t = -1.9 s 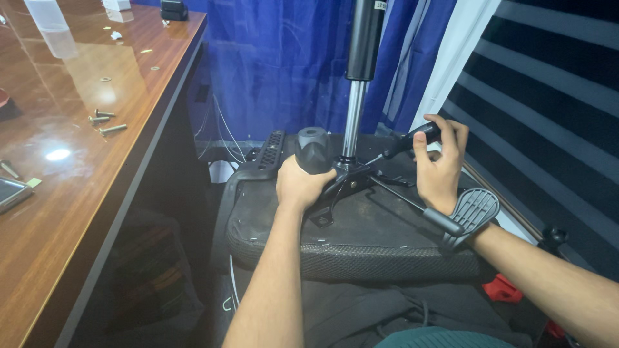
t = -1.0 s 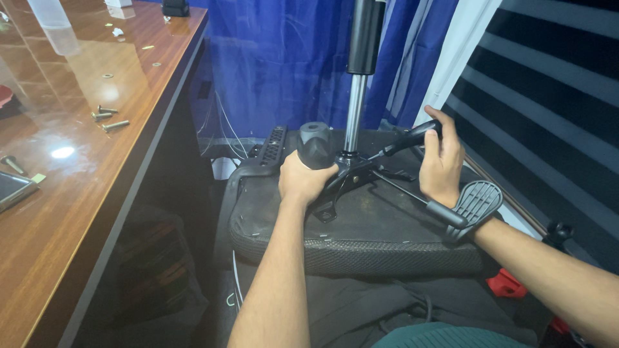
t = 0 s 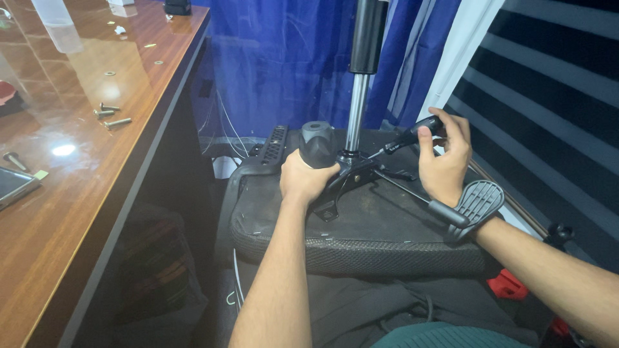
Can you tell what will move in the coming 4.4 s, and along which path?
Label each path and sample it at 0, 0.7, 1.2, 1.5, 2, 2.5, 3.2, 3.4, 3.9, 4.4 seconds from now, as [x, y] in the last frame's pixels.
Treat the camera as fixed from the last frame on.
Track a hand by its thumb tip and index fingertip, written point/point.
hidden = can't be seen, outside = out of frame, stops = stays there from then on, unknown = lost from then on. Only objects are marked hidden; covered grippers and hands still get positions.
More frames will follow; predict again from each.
right hand: [422, 127]/[429, 108] [426, 129]/[438, 104] [421, 129]/[430, 112] [429, 132]/[442, 105] [431, 127]/[437, 111] [426, 127]/[443, 115] [420, 132]/[444, 107] [420, 130]/[442, 108] stops

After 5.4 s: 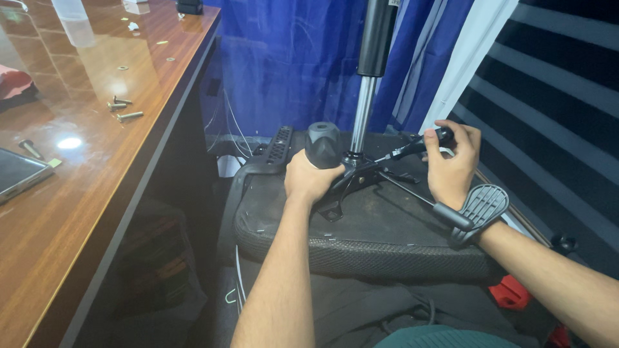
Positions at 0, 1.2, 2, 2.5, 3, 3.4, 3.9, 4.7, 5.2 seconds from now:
right hand: [428, 131]/[435, 123] [431, 137]/[441, 124] [438, 136]/[452, 118] [436, 132]/[442, 120] [439, 130]/[438, 126] [436, 129]/[441, 127] [439, 133]/[454, 117] [435, 139]/[450, 121] [436, 132]/[442, 123]

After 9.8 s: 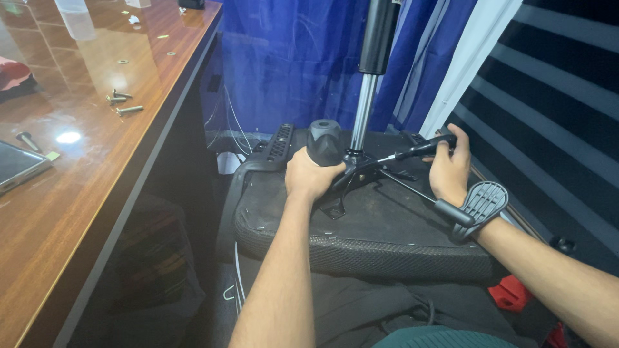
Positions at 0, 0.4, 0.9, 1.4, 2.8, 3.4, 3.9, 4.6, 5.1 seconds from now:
black-handled screwdriver: [410, 153] [436, 154] [429, 153] [438, 135] [404, 161] [427, 140] [460, 57] [424, 54] [427, 69]
office chair base with gas lift and tilt mechanism: [363, 108] [366, 108] [372, 109] [369, 110] [376, 106] [369, 105] stops
left hand: [344, 167]/[325, 157] [349, 173]/[330, 155] [357, 171]/[330, 142] [359, 154]/[330, 141] [399, 163]/[369, 143] [396, 160]/[361, 140] [384, 134]/[369, 140] [378, 133]/[367, 130] [401, 139]/[374, 132]
right hand: [442, 137]/[447, 124] [477, 139]/[486, 132] [465, 144]/[451, 150] [463, 119]/[459, 120] [393, 165]/[390, 151] [416, 141]/[439, 129] [473, 58]/[533, 15] [428, 31]/outside [436, 43]/[468, 1]

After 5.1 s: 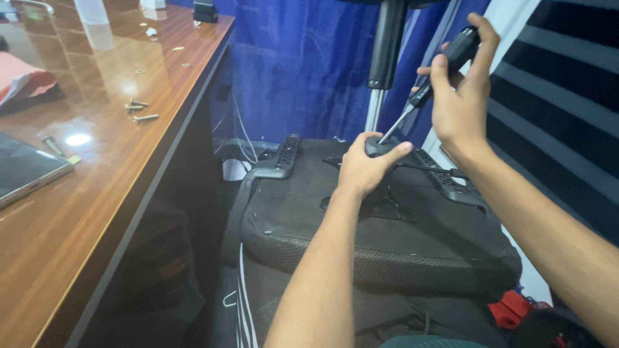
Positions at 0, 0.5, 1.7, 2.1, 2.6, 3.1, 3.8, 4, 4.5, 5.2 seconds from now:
black-handled screwdriver: [429, 85] [417, 82] [430, 82] [437, 91] [436, 92] [433, 98] stops
left hand: [404, 149]/[379, 142] [402, 143]/[378, 150] [374, 127]/[371, 141] [371, 137]/[370, 142] stops
right hand: [438, 62]/[468, 25] [424, 45]/[447, 16] [454, 38]/[463, 25] [462, 42]/[472, 34] [463, 40]/[471, 37] [474, 45]/[469, 46] [467, 51]/[474, 46] [470, 59]/[485, 34] [464, 60]/[478, 42] [467, 65]/[488, 37]

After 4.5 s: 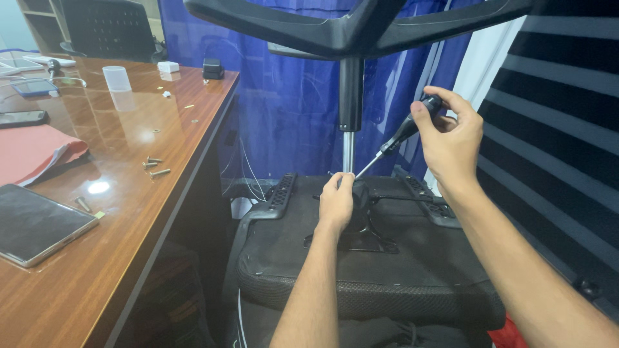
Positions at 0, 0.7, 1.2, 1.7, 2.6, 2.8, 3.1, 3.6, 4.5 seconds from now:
right hand: [414, 107]/[425, 92] [418, 111]/[432, 87] [417, 106]/[425, 94] [418, 103]/[422, 96] [426, 103]/[423, 89] [422, 100]/[424, 97] [423, 106]/[427, 88] [420, 108]/[428, 91] [426, 104]/[419, 92]

